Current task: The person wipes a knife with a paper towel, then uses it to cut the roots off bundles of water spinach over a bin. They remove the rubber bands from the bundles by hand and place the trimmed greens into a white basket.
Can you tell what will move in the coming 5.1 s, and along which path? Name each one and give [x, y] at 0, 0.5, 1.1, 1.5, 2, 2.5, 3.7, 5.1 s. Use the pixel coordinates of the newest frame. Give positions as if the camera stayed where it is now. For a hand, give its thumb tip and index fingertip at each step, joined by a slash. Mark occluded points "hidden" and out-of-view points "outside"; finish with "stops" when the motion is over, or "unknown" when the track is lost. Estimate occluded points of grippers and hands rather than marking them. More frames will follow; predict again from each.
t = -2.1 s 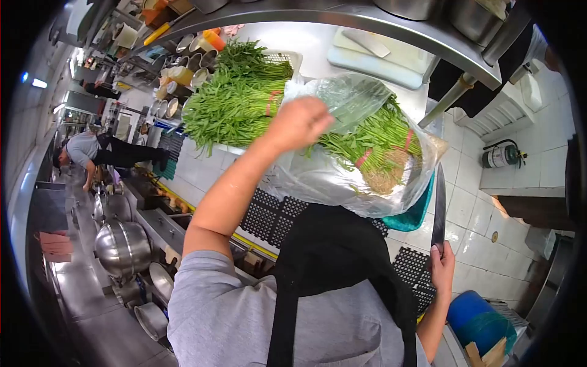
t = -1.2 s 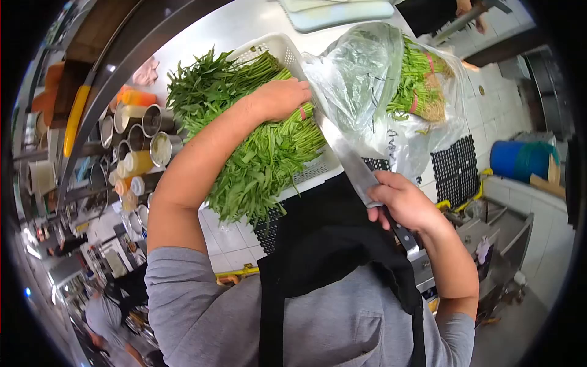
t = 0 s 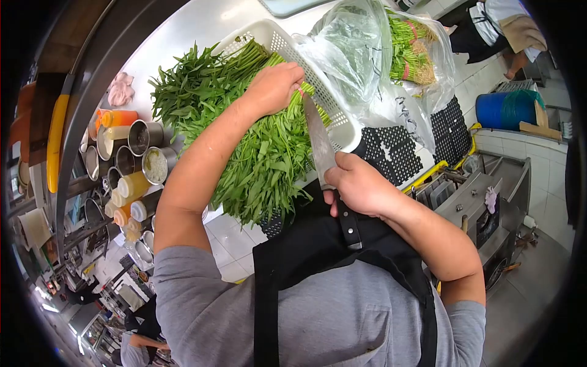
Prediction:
large kitchen knife with black handle: [325, 163] [335, 169] [434, 160] [481, 120] [497, 87] [511, 71] [479, 58] [446, 48]
clear plastic bag: [376, 69] [376, 69] [376, 69] [376, 69] [376, 69] [376, 69] [376, 69] [405, 83]
bundle of water spinach: [406, 69] [406, 69] [406, 69] [406, 69] [406, 69] [406, 69] [407, 68] [474, 19]
red rubber band: [302, 93] [305, 91] [282, 55] [284, 73] [269, 51] [483, 34] hidden hidden
left hand: [297, 84]/[296, 82] [300, 87]/[298, 84] [255, 24]/[257, 29] [286, 76]/[276, 71] [265, 28]/[257, 36] [483, 31]/[479, 31] [414, 66]/[410, 51] [488, 35]/[475, 1]
right hand: [326, 175]/[326, 181] [339, 181]/[335, 187] [447, 191]/[437, 191] [491, 145]/[481, 140] [505, 103]/[498, 101] [513, 81]/[510, 81] [491, 67]/[489, 69] [458, 55]/[455, 57]

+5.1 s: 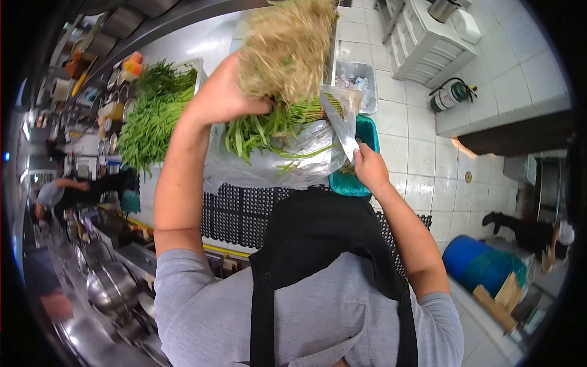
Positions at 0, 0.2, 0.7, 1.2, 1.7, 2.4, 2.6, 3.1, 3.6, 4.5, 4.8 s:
large kitchen knife with black handle: [345, 136] [354, 135] [360, 129] [375, 138] [441, 136] [441, 105] [420, 120] [403, 141] [364, 150] [356, 155] [373, 160]
clear plastic bag: [280, 151] [286, 152] [297, 151] [281, 152] [276, 142] stops
bundle of water spinach: [275, 83] [291, 79] [339, 43] [500, 71] hidden [408, 147] [398, 164] [387, 176] [359, 183] [345, 180] [341, 177]
red rubber band: hidden hidden [390, 16] hidden hidden [417, 108] [398, 131] [385, 148] [367, 161] [353, 167] [352, 163]
left hand: [270, 105]/[277, 54] [293, 103]/[302, 61] [367, 35]/outside unknown
right hand: [357, 150]/[359, 152] [366, 145]/[369, 148] [373, 139]/[375, 140] [385, 140]/[382, 136] [446, 137]/[428, 140] [433, 118]/[428, 116] [412, 141]/[410, 134] [410, 155]/[407, 143] [383, 161]/[383, 158] [373, 164]/[372, 160] [388, 169]/[388, 167]

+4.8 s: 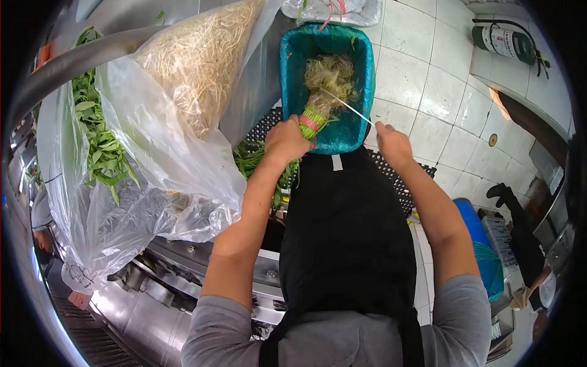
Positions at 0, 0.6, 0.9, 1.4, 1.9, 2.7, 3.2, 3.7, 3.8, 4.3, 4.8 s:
large kitchen knife with black handle: [356, 112] [315, 110] [316, 116] [337, 113] [356, 124] [349, 124] [355, 132] [426, 157] [430, 152] [324, 263] [315, 293]
bundle of water spinach: [292, 140] [299, 160] [297, 159] [295, 156] [291, 159] [284, 160] [240, 249] [112, 302] [77, 284] [40, 128] [35, 125]
red rubber band: [309, 123] [310, 132] [309, 129] [301, 120] [297, 123] [300, 135] [261, 229] [92, 295] [60, 279] [38, 114] [39, 115]
left hand: [311, 146]/[298, 127] [296, 147]/[321, 141] [297, 145]/[322, 138] [288, 137]/[312, 128] [281, 143]/[308, 128] [291, 153]/[314, 141] [254, 257]/[271, 237] [106, 314]/[96, 288] [75, 300]/[63, 272] [42, 128]/[33, 111] [43, 140]/[28, 118]
right hand: [378, 134]/[379, 130] [344, 134]/[345, 127] [345, 137]/[345, 129] [360, 139]/[361, 134] [372, 150]/[375, 145] [371, 148]/[373, 146] [373, 156]/[378, 154] [434, 185]/[437, 182] [434, 182]/[435, 181] [315, 288]/[321, 286] [292, 305]/[296, 301]

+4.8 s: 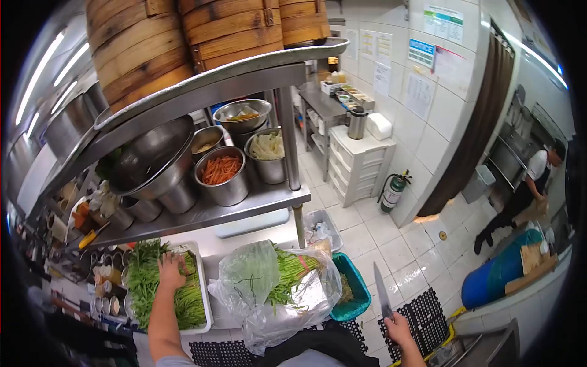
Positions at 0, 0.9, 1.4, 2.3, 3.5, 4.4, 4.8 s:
large kitchen knife with black handle: [384, 298] [269, 307] [206, 317] [178, 305] [175, 302] [179, 290] [178, 292]
left hand: [183, 279]/[175, 256] [158, 267]/[161, 263] [167, 264]/[172, 258] [178, 268]/[180, 265] [178, 265]/[182, 263] stops
right hand: [386, 320]/[388, 321] [275, 328]/[283, 332] [207, 337]/[212, 341] [178, 316]/[180, 320] [175, 313]/[178, 316] [179, 302]/[185, 302] [178, 304]/[183, 305]

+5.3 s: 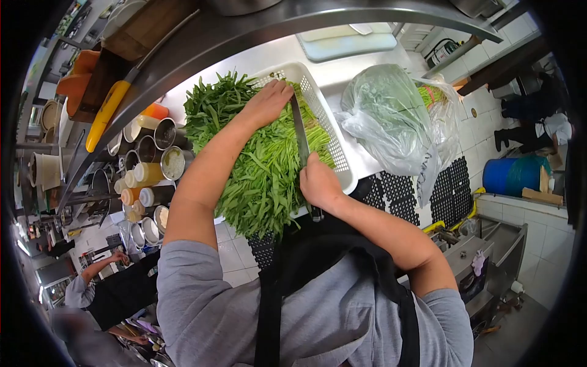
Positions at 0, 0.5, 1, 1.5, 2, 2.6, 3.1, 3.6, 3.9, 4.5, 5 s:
large kitchen knife with black handle: [303, 149] [305, 151] [316, 152] [314, 152] [306, 151] [320, 151] [417, 141] [513, 137] [513, 147] [482, 127] [468, 102]
red rubber band: hidden hidden hidden hidden hidden hidden [311, 51] [497, 124] [460, 70] hidden hidden
left hand: [279, 102]/[290, 93] [280, 98]/[288, 92] [281, 102]/[287, 98] [280, 100]/[287, 93] [279, 99]/[285, 93] [270, 77]/[272, 74] [277, 55]/[284, 55] [501, 97]/[498, 97] [456, 54]/[450, 50] [443, 106]/[438, 88] [433, 121]/[432, 100]
right hand: [305, 167]/[312, 165] [309, 172]/[315, 169] [323, 172]/[329, 170] [321, 173]/[327, 171] [311, 172]/[318, 169] [329, 173]/[335, 170] [425, 170]/[429, 171] [511, 149]/[508, 151] [511, 160]/[509, 162] [491, 146]/[491, 145] [462, 120]/[464, 110]

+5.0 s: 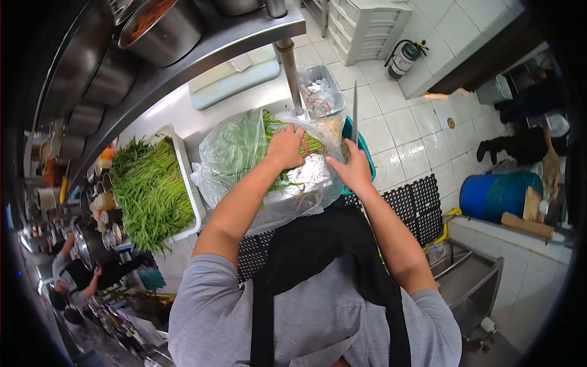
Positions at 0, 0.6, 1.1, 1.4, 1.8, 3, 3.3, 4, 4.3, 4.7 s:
large kitchen knife with black handle: [354, 128] [359, 121] [328, 148] [344, 153] [382, 156] [336, 46] [334, 37] [326, 100] [323, 99] [342, 84]
clear plastic bag: [266, 165] [261, 170] [288, 184] [300, 191] [335, 198] [320, 90] [314, 81] [312, 94] [311, 91] [314, 80]
bundle of water spinach: [293, 142] [277, 160] [250, 147] [266, 147] [369, 119] [366, 88] [359, 86] [349, 133] [349, 139] [344, 137]
left hand: [300, 159]/[299, 135] [274, 180]/[280, 147] [258, 182]/[256, 133] [284, 185]/[285, 137] [388, 155]/[385, 109] [384, 87]/[367, 90] [385, 92]/[353, 80] [371, 136]/[349, 132] [368, 140]/[347, 138] [358, 138]/[343, 134]
right hand: [339, 154]/[348, 140] [347, 140]/[350, 140] [333, 185]/[328, 166] [334, 187]/[337, 167] [365, 164]/[367, 148] [330, 53]/[329, 54] [325, 42]/[324, 43] [330, 103]/[333, 104] [322, 101]/[325, 102] [351, 85]/[351, 87]

